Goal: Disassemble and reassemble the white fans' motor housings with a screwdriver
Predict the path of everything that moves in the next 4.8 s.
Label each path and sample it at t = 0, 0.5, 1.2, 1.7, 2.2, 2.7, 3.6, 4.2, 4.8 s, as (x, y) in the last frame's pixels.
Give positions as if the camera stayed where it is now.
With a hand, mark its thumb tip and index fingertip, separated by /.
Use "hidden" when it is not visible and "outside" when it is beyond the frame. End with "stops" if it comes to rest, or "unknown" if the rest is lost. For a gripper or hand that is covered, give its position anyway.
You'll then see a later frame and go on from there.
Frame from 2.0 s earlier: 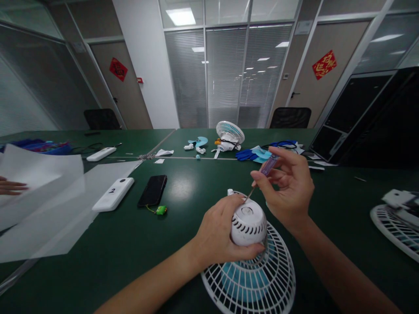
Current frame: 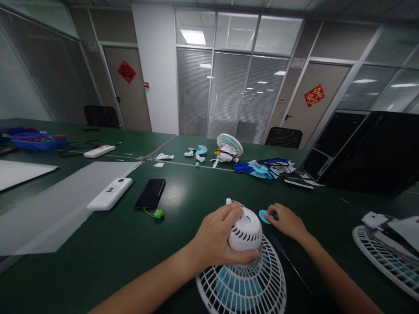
round light-blue knob: (264, 216) (241, 214) (240, 220) (237, 222) (237, 222) (239, 221) (240, 223) (243, 219) (244, 221)
left hand: (258, 261)/(247, 216) (259, 259)/(247, 210) (259, 260)/(238, 205) (258, 261)/(238, 206) (258, 259)/(238, 206) (258, 259)/(240, 205) (259, 259)/(240, 206) (260, 258)/(246, 212) (259, 258)/(247, 209)
right hand: (264, 213)/(269, 216) (244, 213)/(245, 214) (245, 217)/(244, 216) (244, 218)/(245, 217) (244, 218)/(240, 220) (245, 217)/(243, 217) (244, 225)/(243, 212) (234, 216)/(254, 213) (241, 215)/(245, 213)

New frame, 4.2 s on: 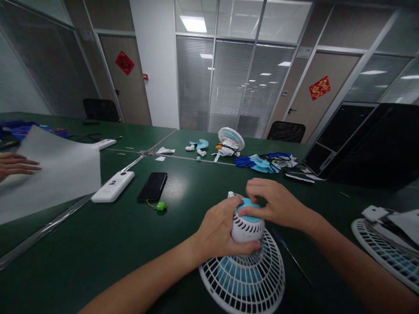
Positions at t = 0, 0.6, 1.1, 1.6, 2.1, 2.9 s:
white fan with blue blades: (244, 255) (244, 255) (245, 257) (246, 257) (248, 256) (261, 266)
round light-blue knob: (248, 208) (247, 211) (247, 210) (248, 210) (248, 209) (263, 214)
left hand: (261, 248)/(248, 204) (260, 248)/(249, 201) (260, 249)/(246, 200) (254, 243)/(245, 200) (253, 240)/(244, 194) (272, 248)/(262, 203)
right hand: (237, 207)/(256, 206) (244, 207)/(248, 205) (243, 209)/(251, 209) (265, 207)/(274, 211) (279, 239)/(283, 241) (285, 216)/(285, 216)

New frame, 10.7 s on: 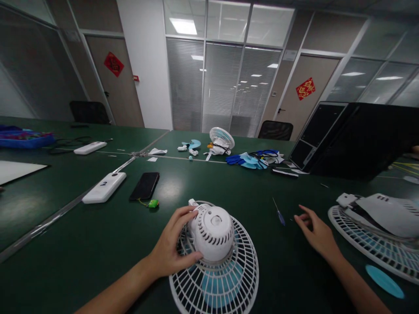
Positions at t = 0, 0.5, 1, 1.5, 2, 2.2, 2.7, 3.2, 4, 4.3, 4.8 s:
round light-blue knob: (384, 281) (384, 281) (313, 260) (262, 244) stops
left hand: (201, 254)/(198, 213) (201, 253)/(198, 214) (201, 255)/(198, 213) (201, 254)/(199, 213) (194, 224)/(201, 208) (208, 189)/(211, 189) (221, 203)/(225, 201) (216, 196)/(216, 198) (211, 211)/(212, 214) stops
right hand: (296, 216)/(297, 209) (321, 221)/(323, 224) (303, 253)/(299, 258) (257, 233)/(252, 239) (243, 182)/(240, 194) (238, 180)/(234, 183) (217, 208)/(217, 208) (215, 198)/(214, 214) (266, 185)/(265, 178) (271, 193)/(271, 187) (275, 214)/(285, 217)

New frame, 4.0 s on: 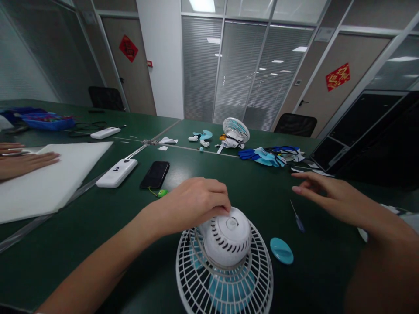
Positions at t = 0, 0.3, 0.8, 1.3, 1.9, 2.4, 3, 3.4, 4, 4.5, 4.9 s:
purple-handled screwdriver: (297, 217) (297, 217) (297, 217) (296, 210) (318, 169) (253, 189) (249, 193) (232, 187) (236, 187) (233, 187) (231, 189)
left hand: (226, 212)/(227, 215) (226, 213)/(228, 215) (227, 212)/(228, 216) (229, 215)/(232, 217) (227, 240)/(235, 211) (223, 260)/(235, 212) (223, 258)/(235, 211) (231, 259)/(238, 215) (246, 267)/(247, 219) (241, 272)/(250, 222) (245, 272)/(246, 220)
right hand: (292, 188)/(289, 178) (295, 197)/(293, 189) (294, 219)/(304, 223) (298, 215)/(302, 218) (338, 150)/(328, 155) (254, 181)/(252, 177) (247, 184)/(247, 181) (229, 183)/(215, 156) (240, 181)/(228, 170) (239, 183)/(219, 166) (237, 183)/(211, 165)

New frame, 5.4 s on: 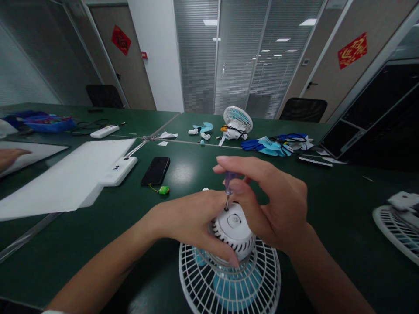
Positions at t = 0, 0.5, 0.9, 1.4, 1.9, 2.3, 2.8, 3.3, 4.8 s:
purple-handled screwdriver: (228, 187) (232, 182) (230, 185) (251, 185) (257, 176) (248, 179) (248, 182) (253, 178) (291, 178)
left hand: (248, 283)/(250, 228) (247, 278)/(241, 232) (247, 278)/(257, 219) (245, 272)/(250, 211) (239, 270)/(249, 208) (237, 272)/(251, 212) (242, 267)/(252, 209) (235, 219)/(249, 203) (234, 202)/(252, 190)
right hand: (230, 182)/(214, 168) (219, 185)/(213, 160) (235, 178)/(219, 163) (232, 176)/(255, 160) (251, 156)/(271, 144) (242, 161)/(258, 150) (240, 167)/(256, 153) (244, 159)/(261, 148) (304, 140)/(310, 132)

